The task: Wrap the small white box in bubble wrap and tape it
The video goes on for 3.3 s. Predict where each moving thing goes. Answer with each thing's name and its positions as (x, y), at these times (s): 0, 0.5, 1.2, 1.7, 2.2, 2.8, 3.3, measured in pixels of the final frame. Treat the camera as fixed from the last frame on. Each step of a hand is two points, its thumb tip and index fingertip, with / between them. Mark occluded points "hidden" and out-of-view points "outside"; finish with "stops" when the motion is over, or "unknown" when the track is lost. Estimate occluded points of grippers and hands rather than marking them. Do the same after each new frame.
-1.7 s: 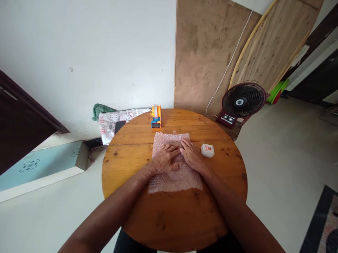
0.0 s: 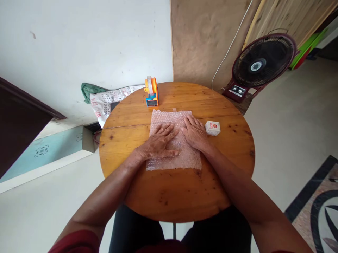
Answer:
small white box: (213, 128) (213, 128) (211, 126) (210, 124) (168, 151) (182, 134) (178, 134)
sheet of bubble wrap: (173, 141) (173, 139) (170, 139) (169, 140) (165, 137) (168, 139) (169, 140)
right hand: (183, 127)/(185, 118) (188, 126)/(186, 117) (196, 127)/(194, 116) (207, 128)/(208, 119) (166, 157)/(160, 140) (179, 140)/(178, 129) (180, 141)/(175, 129)

